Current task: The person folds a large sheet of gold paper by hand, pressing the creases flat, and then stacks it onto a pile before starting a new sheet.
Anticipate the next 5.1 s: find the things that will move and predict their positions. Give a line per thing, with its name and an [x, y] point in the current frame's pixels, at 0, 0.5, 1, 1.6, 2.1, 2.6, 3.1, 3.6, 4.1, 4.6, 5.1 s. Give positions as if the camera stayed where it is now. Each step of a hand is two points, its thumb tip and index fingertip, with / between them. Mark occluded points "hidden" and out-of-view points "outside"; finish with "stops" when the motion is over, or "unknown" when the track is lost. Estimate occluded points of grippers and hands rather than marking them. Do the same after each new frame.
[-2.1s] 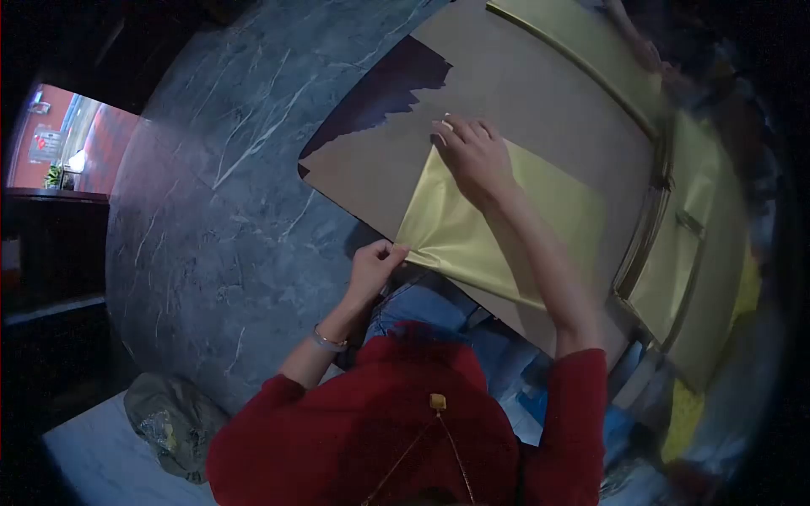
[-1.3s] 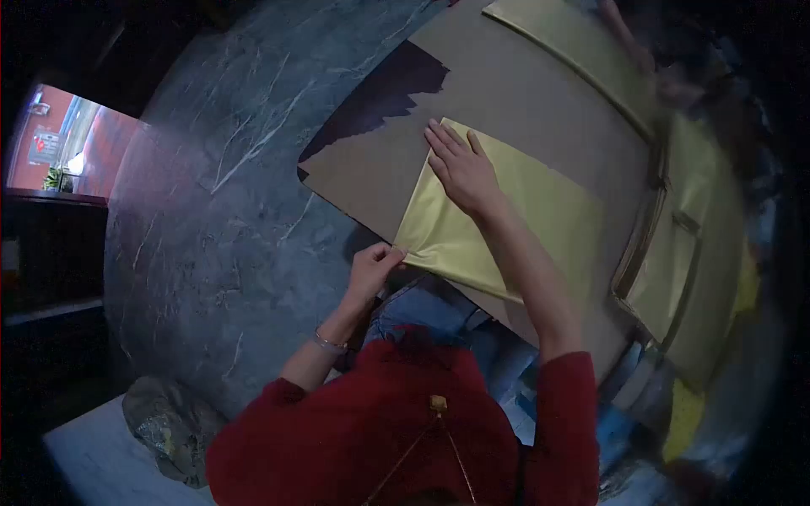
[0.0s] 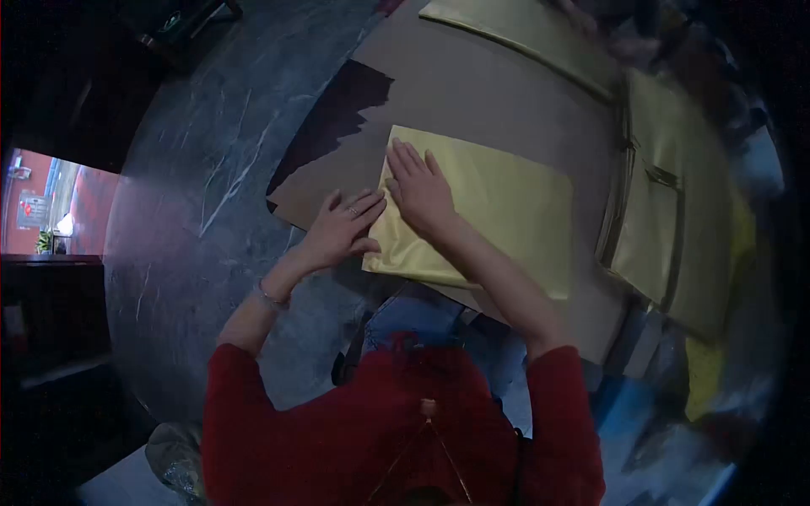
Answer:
left hand: [376, 255]/[382, 201] [374, 250]/[391, 161] unknown
right hand: [391, 182]/[392, 150] [396, 202]/[399, 164] [399, 198]/[405, 167] [399, 199]/[406, 167] [418, 207]/[439, 176] [462, 229]/[495, 206] [524, 249]/[555, 234] [444, 192]/[459, 159] [544, 192]/[563, 177] [442, 194]/[459, 167] [437, 198]/[451, 171]

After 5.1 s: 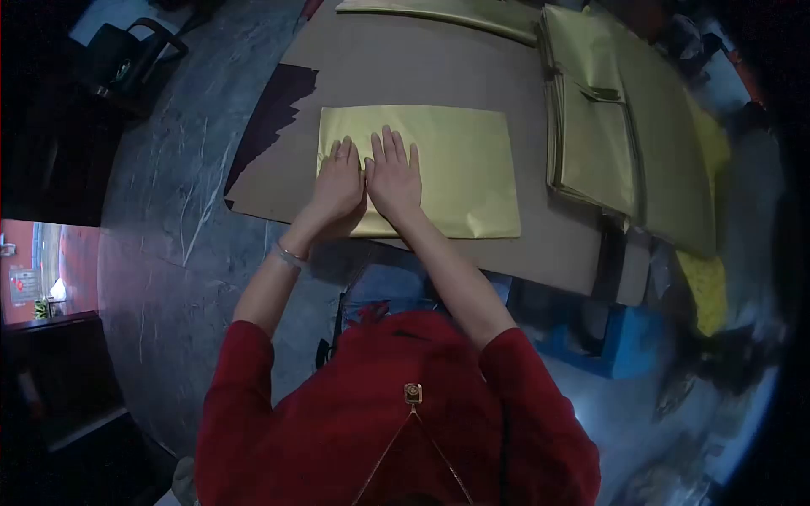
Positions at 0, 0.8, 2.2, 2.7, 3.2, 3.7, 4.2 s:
folded gold paper sheet: [420, 172] [417, 171] [403, 167] stops
left hand: [360, 180]/[355, 151] [372, 174]/[351, 144] [367, 176]/[347, 152] [453, 213]/[441, 183] [423, 220]/[396, 188] [361, 218]/[328, 195] [329, 197]/[306, 189]

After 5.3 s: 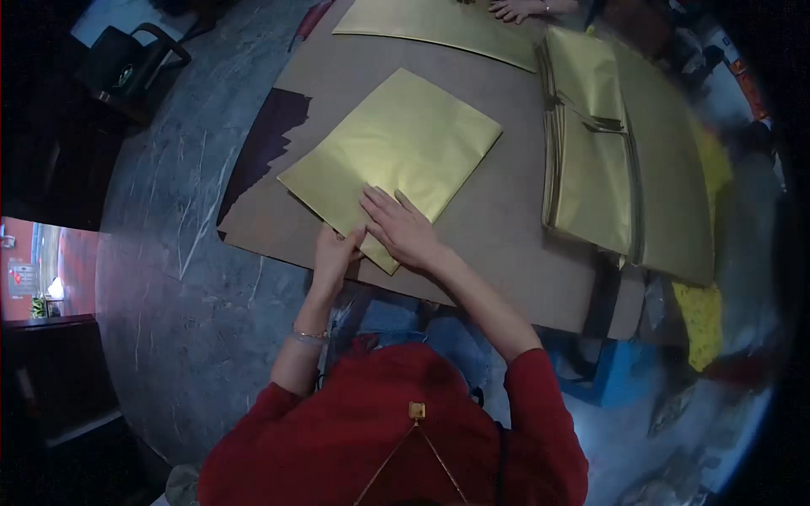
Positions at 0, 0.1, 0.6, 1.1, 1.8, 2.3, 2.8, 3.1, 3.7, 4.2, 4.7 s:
folded gold paper sheet: [395, 164] [394, 165] [384, 170] [384, 171] [414, 197] [419, 198] [435, 191] [439, 178] stops
left hand: [359, 224]/[352, 215] [366, 234]/[359, 220] [366, 235]/[359, 223] [366, 230]/[363, 224] [384, 267]/[396, 235] [418, 200]/[434, 171] [387, 220]/[402, 208] [371, 187]/[376, 195] [374, 193]/[357, 187] [377, 184]/[360, 181] [379, 180]/[362, 178]
right hand: [367, 229]/[361, 196] [373, 232]/[366, 199] [467, 128]/[473, 107] [477, 164]/[478, 131] [490, 241]/[468, 211] [491, 235]/[471, 207] [508, 236]/[502, 238] [508, 211]/[506, 219] [506, 208]/[520, 200] stops

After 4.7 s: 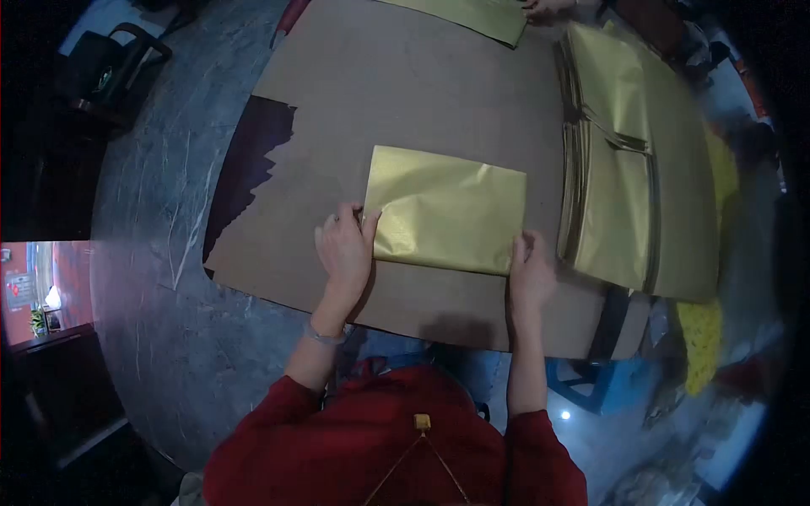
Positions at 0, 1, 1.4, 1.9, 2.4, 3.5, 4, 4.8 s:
right hand: [518, 240]/[529, 233] [518, 241]/[528, 234] [524, 179]/[531, 178] [521, 174]/[529, 178] [526, 174]/[528, 180] [521, 175]/[527, 171] [492, 198]/[507, 172] [459, 190]/[469, 159]

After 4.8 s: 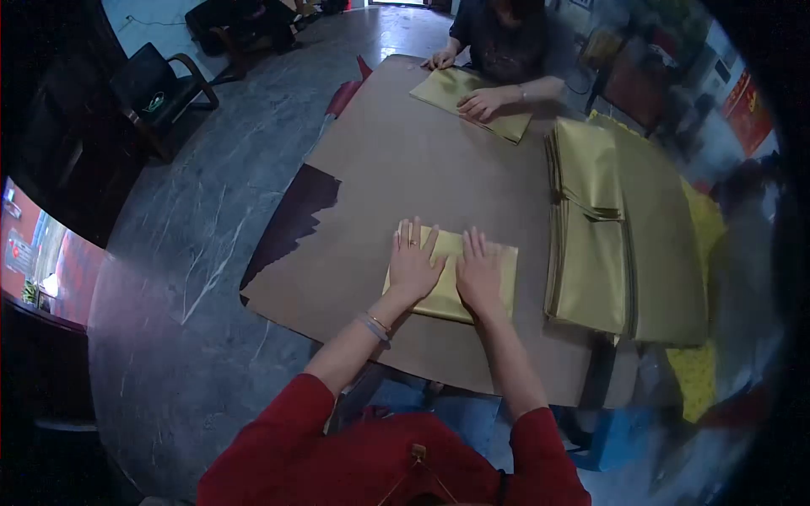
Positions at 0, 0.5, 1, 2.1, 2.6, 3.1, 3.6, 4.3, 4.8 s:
left hand: [443, 255]/[434, 224] [440, 253]/[427, 224] [440, 252]/[418, 220] [452, 332]/[460, 302] [459, 264]/[451, 235] [433, 251]/[418, 218] [434, 255]/[427, 227] stops
right hand: [462, 258]/[471, 234] [480, 261]/[494, 239] [484, 261]/[502, 240] unknown

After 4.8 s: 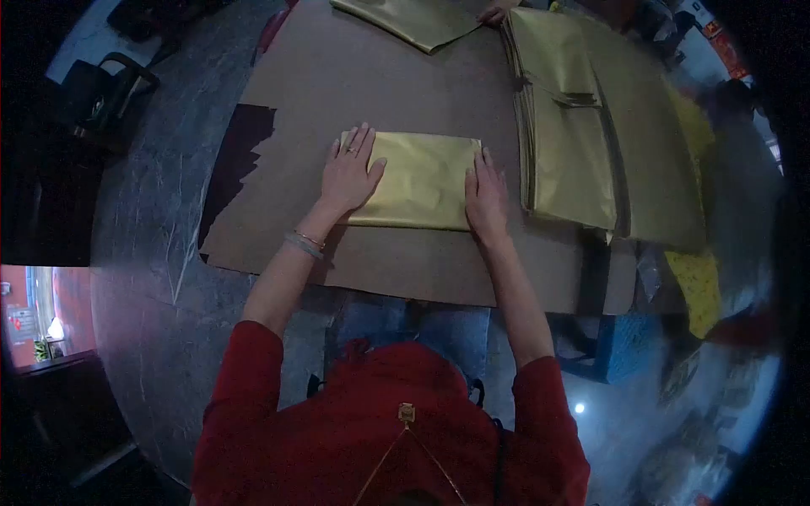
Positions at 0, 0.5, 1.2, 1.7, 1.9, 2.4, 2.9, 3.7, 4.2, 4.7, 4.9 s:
right hand: [470, 173]/[479, 153] [482, 146]/[485, 151] [481, 143]/[486, 150] [480, 142]/[484, 144] [479, 143]/[483, 143] [479, 143]/[483, 143] [487, 159]/[490, 152] [484, 223]/[479, 231] [479, 217]/[488, 233] [474, 222]/[489, 236] [472, 216]/[489, 218]

